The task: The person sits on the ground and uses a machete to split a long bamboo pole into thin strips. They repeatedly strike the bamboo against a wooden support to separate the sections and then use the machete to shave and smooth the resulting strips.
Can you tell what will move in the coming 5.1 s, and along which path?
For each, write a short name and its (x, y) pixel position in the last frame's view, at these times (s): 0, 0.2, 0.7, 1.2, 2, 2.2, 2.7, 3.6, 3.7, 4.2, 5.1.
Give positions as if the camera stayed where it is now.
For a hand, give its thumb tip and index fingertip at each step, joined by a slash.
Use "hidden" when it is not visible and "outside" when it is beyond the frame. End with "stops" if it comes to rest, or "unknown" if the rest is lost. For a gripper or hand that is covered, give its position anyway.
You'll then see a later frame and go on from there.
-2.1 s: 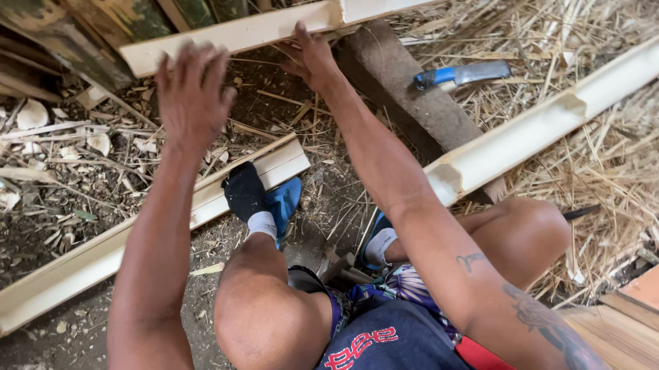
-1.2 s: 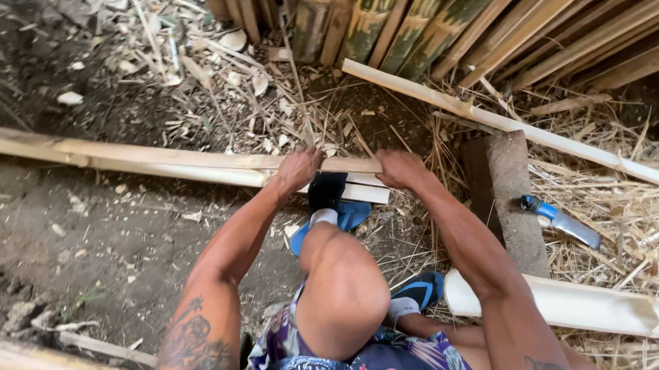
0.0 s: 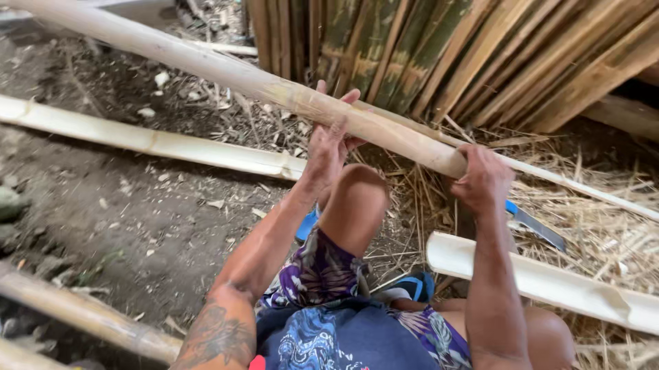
tan bamboo strip: (247, 80) (326, 67) (470, 61) (512, 198) (628, 156) (586, 222) stops
green-brown bamboo slat: (165, 144) (165, 144) (165, 144) (165, 144) (165, 144) (301, 174) (293, 166) (355, 134) (353, 133) hidden hidden
cream bamboo slat: hidden hidden hidden hidden hidden hidden hidden (364, 159) (360, 155) (323, 165) (341, 180)
left hand: (342, 117)/(317, 87) (371, 112)/(341, 69) (382, 113)/(386, 76) (350, 165)/(366, 160) (462, 186)/(477, 170) (375, 207)/(391, 185) (333, 194)/(359, 167) (480, 185)/(483, 156) (471, 166)/(494, 144) (440, 114)/(455, 83) (456, 181)/(471, 139)
right hand: (462, 177)/(463, 152) (422, 175)/(432, 162) (499, 88)/(534, 57) (471, 185)/(461, 182) (593, 199)/(580, 187) (559, 207)/(538, 197) (440, 219)/(439, 216) (518, 201)/(498, 203) (512, 199)/(500, 198) (464, 198)/(464, 201) (462, 231)/(461, 238)

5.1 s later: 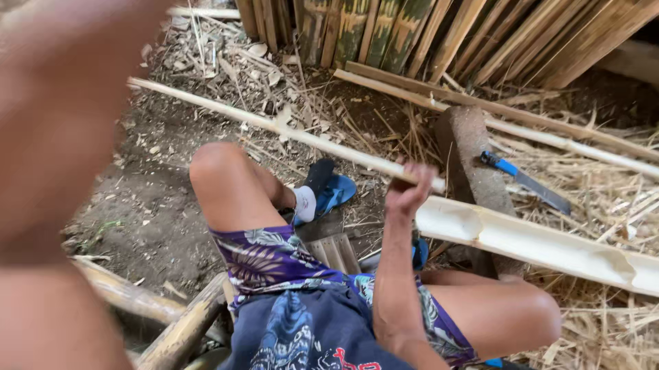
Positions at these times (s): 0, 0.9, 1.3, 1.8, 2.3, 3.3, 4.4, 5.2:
green-brown bamboo slat: hidden (284, 100) (257, 106) (277, 82) (299, 55) (397, 139) (322, 117) (536, 46)
cream bamboo slat: (286, 131) hidden hidden (339, 115) (342, 127) (470, 142) (366, 108) (518, 84)
left hand: (382, 102)/(392, 49) (280, 99)/(277, 75) (367, 87)/(366, 69) unknown
right hand: (423, 165)/(423, 172) (530, 147)/(506, 110) (491, 105)/(482, 88) (466, 122)/(463, 129) (468, 132)/(465, 139) (482, 156)/(467, 125) (472, 171)/(489, 114) (430, 108)/(494, 71)

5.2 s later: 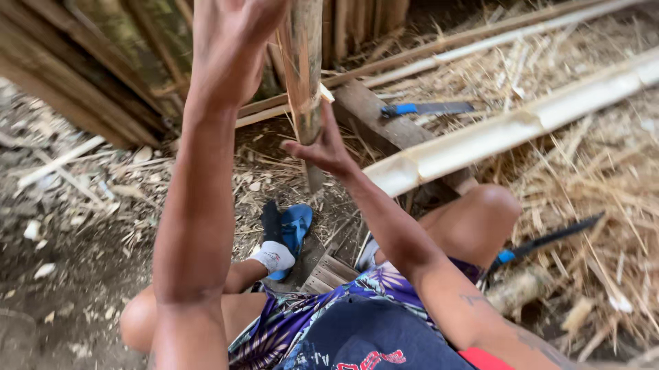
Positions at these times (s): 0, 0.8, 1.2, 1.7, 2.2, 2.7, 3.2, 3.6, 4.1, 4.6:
blue-handled machete: (427, 108) (427, 108) (427, 108) (427, 108) (427, 108) (451, 120) (487, 131) (348, 189) (376, 184) (394, 183)
wide half-round bamboo pole: (520, 125) (520, 125) (520, 125) (520, 125) (520, 125) (507, 103) (454, 126) (433, 143) (422, 140) (426, 138)
green-brown bamboo slat: (306, 72) (425, 140) (420, 148) (408, 141) (278, 139) stops
left hand: (304, 30)/outside (335, 199)/(330, 176) (309, 217)/(309, 189) (294, 203)/(290, 178) (313, 185)/(303, 172) (388, 221)/(402, 233) (345, 181)/(348, 187) (323, 175)/(330, 177) (329, 175)/(333, 175) (332, 178)/(336, 178)
right hand: (286, 146)/(313, 87) (397, 142)/(385, 147) (372, 158)/(362, 162) (352, 146)/(356, 146) (359, 137)/(366, 132) (415, 118)/(427, 113) (467, 156)/(508, 127) (395, 213)/(395, 201) (403, 207)/(409, 205) (424, 202)/(432, 198)

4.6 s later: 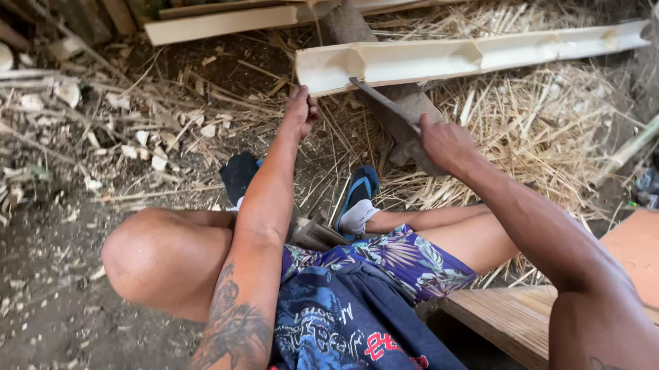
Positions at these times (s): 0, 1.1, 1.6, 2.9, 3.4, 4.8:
blue-handled machete: (391, 106) (414, 117) (370, 194) (426, 99) (442, 77) (502, 90)
wide half-round bamboo pole: (463, 57) (487, 62) (484, 65) (486, 59) (349, 42) (379, 61)
left hand: (307, 90)/(310, 90) (324, 94)/(321, 91) (326, 98)/(323, 85) (325, 99)/(325, 102) (192, 95)/(195, 86) (286, 90)/(279, 80)
right hand: (424, 131)/(430, 127) (438, 153)/(444, 149) (436, 146)/(424, 137) (441, 152)/(449, 139) (432, 134)/(433, 105) (521, 109)/(535, 115)

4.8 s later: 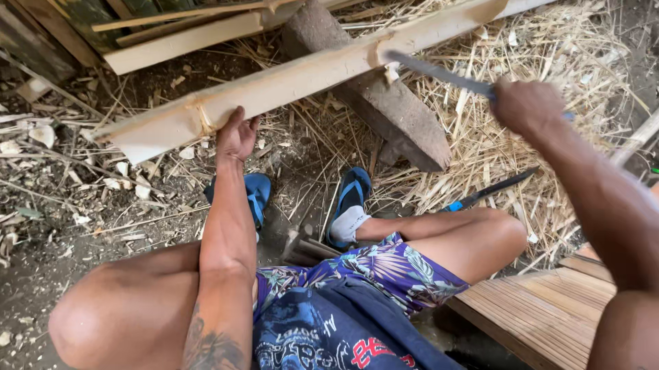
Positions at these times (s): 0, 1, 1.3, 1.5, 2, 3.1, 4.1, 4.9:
blue-handled machete: (463, 82) (368, 85) (266, 151) (411, 72) (384, 100) (481, 120) (423, 96) (423, 96)
wide half-round bamboo pole: (329, 70) (256, 75) (246, 72) (244, 74) (255, 76) (235, 84) (159, 137) outside
left hand: (244, 110)/(237, 99) (216, 105)/(216, 107) (186, 110)/(186, 105) (196, 115)/(190, 114) (209, 115)/(202, 113) (198, 109)/(210, 103) (55, 220)/(56, 224) (109, 177)/(90, 153)
right hand: (489, 97)/(505, 101) (400, 118)/(414, 114) (354, 149)/(354, 140) (438, 94)/(448, 102) (434, 114)/(436, 125) (470, 138)/(484, 147) (330, 66)/(319, 82) (196, 135)/(201, 134)

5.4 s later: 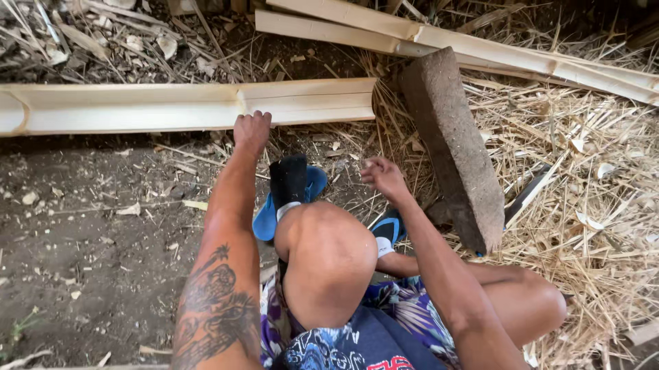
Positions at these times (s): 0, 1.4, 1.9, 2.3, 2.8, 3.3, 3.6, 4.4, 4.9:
wide half-round bamboo pole: (191, 107) (161, 152) (147, 159) (123, 119) stops
green-skinned bamboo strip: hidden hidden (154, 142) (129, 143) (88, 118) (123, 104) (134, 125) (59, 26) outside
left hand: (264, 131)/(265, 116) (269, 149)/(274, 139) (266, 145)/(273, 137) (262, 131)/(269, 115) (175, 219)/(97, 200) outside (15, 123)/(67, 120) (181, 43)/(164, 48) (411, 49)/outside
right hand: (369, 165)/(365, 161) (340, 153)/(341, 140) (355, 141)/(349, 141) (372, 114)/(358, 94) (423, 78)/(441, 89) (390, 120)/(450, 71) (405, 114)/(390, 87) (341, 140)/(351, 83) outside

